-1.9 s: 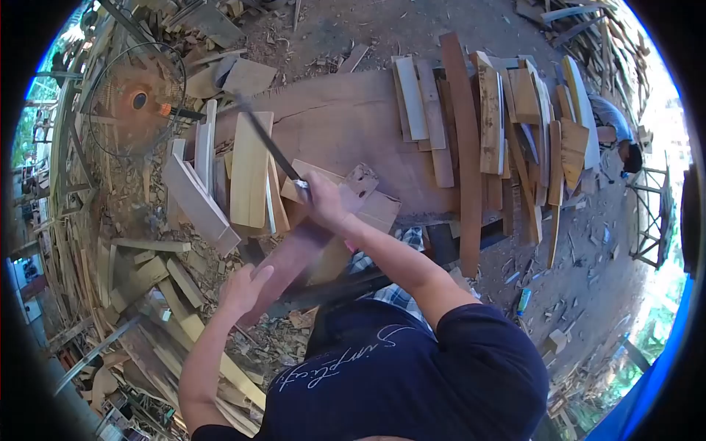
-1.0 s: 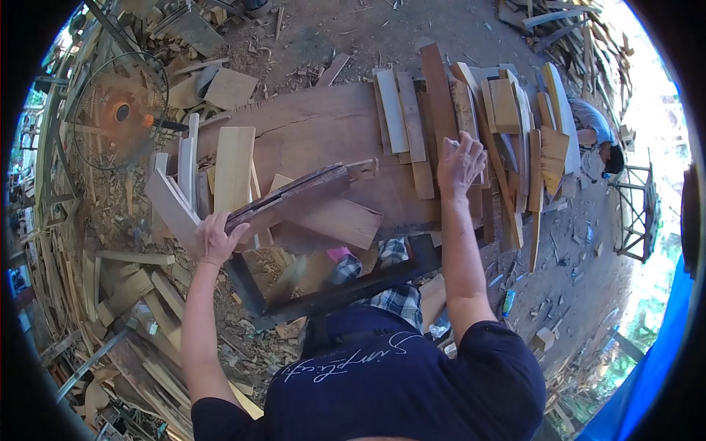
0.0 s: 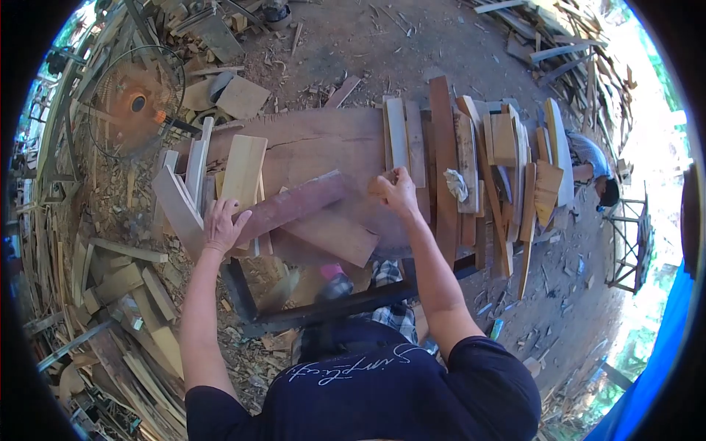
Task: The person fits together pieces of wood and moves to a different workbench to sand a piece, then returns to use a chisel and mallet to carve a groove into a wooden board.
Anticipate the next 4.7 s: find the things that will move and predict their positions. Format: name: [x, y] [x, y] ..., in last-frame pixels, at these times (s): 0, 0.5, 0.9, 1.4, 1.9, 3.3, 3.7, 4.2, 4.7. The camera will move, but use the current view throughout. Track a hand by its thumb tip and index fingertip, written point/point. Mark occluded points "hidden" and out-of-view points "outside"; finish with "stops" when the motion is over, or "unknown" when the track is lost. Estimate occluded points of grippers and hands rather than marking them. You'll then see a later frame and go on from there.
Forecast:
dark reddish-brown board: [287, 207] [270, 219] [286, 226] [319, 245] [323, 255] [331, 224] [325, 222] [323, 215] [315, 215]
small brown wood offcut: [379, 186] [377, 144] hidden hidden hidden hidden hidden hidden hidden
left hand: [249, 214]/[235, 205] [299, 221]/[279, 189] [301, 240]/[291, 202] [323, 267]/[309, 229] [329, 276]/[321, 242] [302, 278]/[287, 257] [301, 276]/[285, 258] [318, 277]/[295, 262] [330, 273]/[302, 268]
right hand: [381, 177]/[390, 176] [379, 126]/[377, 122] [375, 213]/[377, 197] [374, 233]/[377, 207] [355, 219]/[363, 194] [325, 207]/[334, 208] [349, 256]/[354, 254] [472, 229]/[473, 229] [446, 246]/[455, 235]

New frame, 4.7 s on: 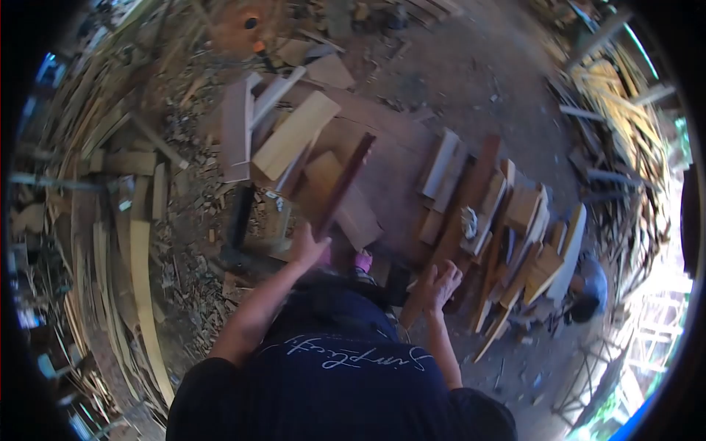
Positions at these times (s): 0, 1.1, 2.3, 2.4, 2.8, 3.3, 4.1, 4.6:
left hand: [329, 239]/[308, 222] [229, 274]/[232, 276] [175, 305]/[178, 307] [171, 297]/[174, 298] [151, 239]/[153, 242] [153, 191]/[154, 193] [165, 76]/[166, 78] outside
right hand: [436, 268]/[448, 262] [268, 254]/[269, 252] [221, 240]/[233, 235] [218, 243]/[232, 237] [227, 239]/[245, 236] [179, 130]/[186, 131] [199, 58]/[203, 61] [216, 3]/[219, 6]

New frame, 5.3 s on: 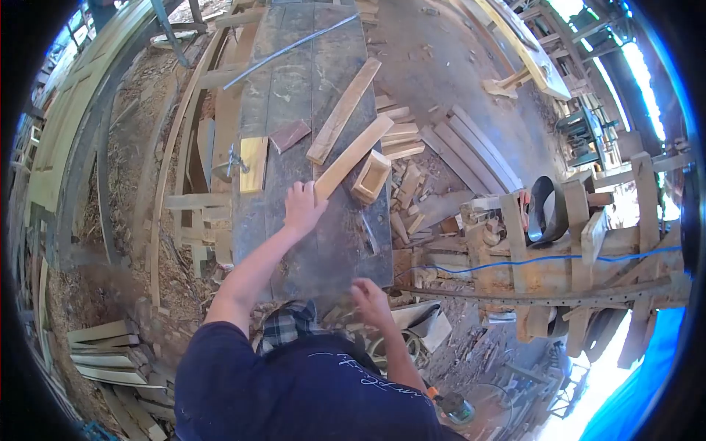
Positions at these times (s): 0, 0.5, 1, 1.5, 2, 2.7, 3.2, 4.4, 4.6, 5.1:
light wooden slat: [349, 160] [377, 203] [399, 224] [386, 206] [406, 236] [435, 267] [395, 358] outside outside outside
light wooden slat: [344, 110] [344, 110] [351, 103] [360, 181] [395, 236] [425, 262] [386, 355] outside outside outside
small open wooden box: [372, 176] [372, 176] [372, 176] [372, 176] [372, 175] [374, 173] [369, 192] hidden hidden outside
wooden-handled chisel: [370, 233] [370, 233] [370, 233] [373, 232] [376, 232] [379, 202] [353, 211] [366, 420] [377, 436] outside
left hand: [324, 205]/[311, 184] [341, 217]/[338, 214] [340, 144]/[326, 122] [343, 250]/[333, 225] [370, 203]/[372, 186] [378, 211]/[384, 196] [362, 220]/[371, 213] outside/[372, 436] outside outside
right hand: [353, 290]/[354, 284] [365, 205]/[373, 208] [387, 231]/[394, 235] [386, 207]/[383, 203] [390, 247]/[398, 237] [412, 275]/[423, 268] [370, 378]/[390, 375] outside outside outside

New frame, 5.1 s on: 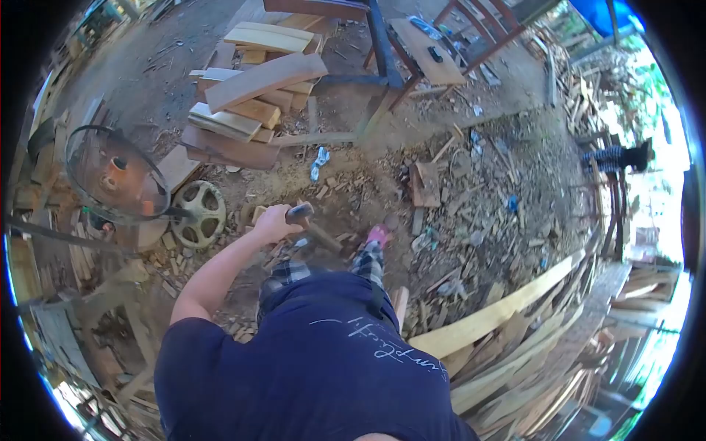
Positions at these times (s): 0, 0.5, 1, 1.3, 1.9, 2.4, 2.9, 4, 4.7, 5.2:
light wooden slat: [402, 305] [474, 231] [457, 97] [414, 22] outside stops
light wooden slat: [395, 305] [468, 232] [452, 99] [412, 27] outside outside stops
small open wooden box: [263, 216] [380, 134] [363, 17] [313, 5] outside [285, 0] stops
wooden-handled chisel: [298, 213] [370, 143] [364, 31] [319, 12] outside outside [353, 6] outside [319, 0] outside
left hand: [300, 229]/[292, 215] [394, 145]/[380, 135] [380, 19]/[366, 14] outside outside outside outside [411, 50]/[404, 59] [413, 42]/[406, 49] [432, 41]/[427, 48]
right hand: [379, 333]/[392, 330] [473, 247]/[485, 236] [463, 112]/[471, 105] [423, 30]/[425, 22] outside outside outside outside outside outside

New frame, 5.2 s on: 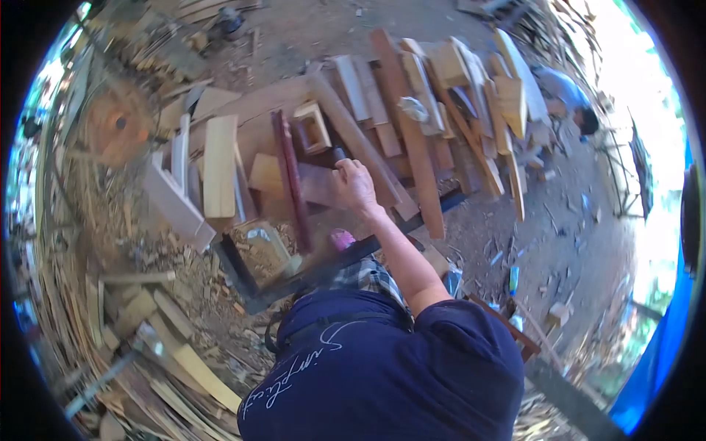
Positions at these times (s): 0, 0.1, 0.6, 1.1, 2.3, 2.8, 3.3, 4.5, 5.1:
dark reddish-brown board: [291, 180] [291, 180] [292, 180] [304, 212] [272, 307] [291, 294] [292, 290] [297, 294] [299, 287]
left hand: [282, 347]/[279, 340] [286, 353]/[283, 345] [312, 383]/[310, 376] [326, 414]/[327, 405] [256, 332]/[236, 319] [260, 307]/[260, 295] [260, 306]/[259, 296] [274, 321]/[266, 299] [263, 309]/[265, 299]
right hand: [335, 173]/[340, 166] [320, 175]/[327, 167] [280, 191]/[297, 169] [301, 212]/[302, 204] [301, 302]/[283, 285] [350, 291]/[349, 267] [340, 271]/[345, 271] [340, 266]/[341, 273] [333, 257]/[338, 263]

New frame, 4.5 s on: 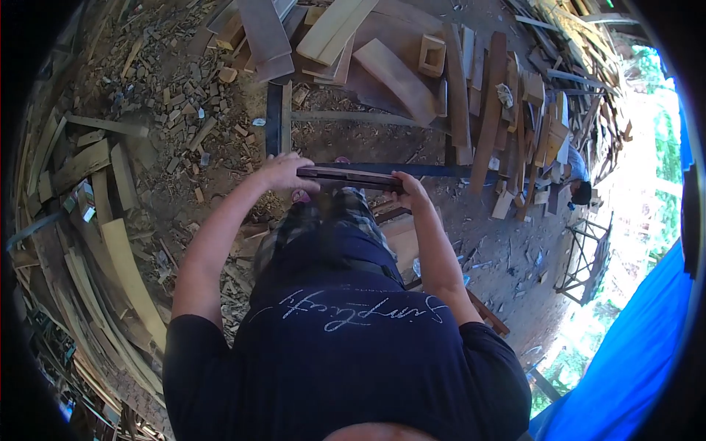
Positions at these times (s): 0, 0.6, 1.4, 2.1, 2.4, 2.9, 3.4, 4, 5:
wooden-handled chisel: [442, 98] [442, 98] [442, 98] [442, 98] [442, 98] [442, 98] [442, 98] hidden [433, 112]
left hand: [317, 189]/[309, 165] [299, 174]/[307, 165] [315, 193]/[303, 184] [320, 260]/[317, 264] [314, 218]/[288, 218] [318, 214]/[290, 216] [326, 268]/[323, 267] [334, 261]/[330, 262] [327, 260]/[319, 261]
right hand: [393, 172]/[388, 179] [402, 157]/[395, 168] [449, 178]/[448, 181] [423, 217]/[422, 216] [406, 207]/[401, 203] [406, 201]/[402, 191] [459, 108]/[466, 98] [435, 90]/[448, 79] [436, 95]/[446, 86]

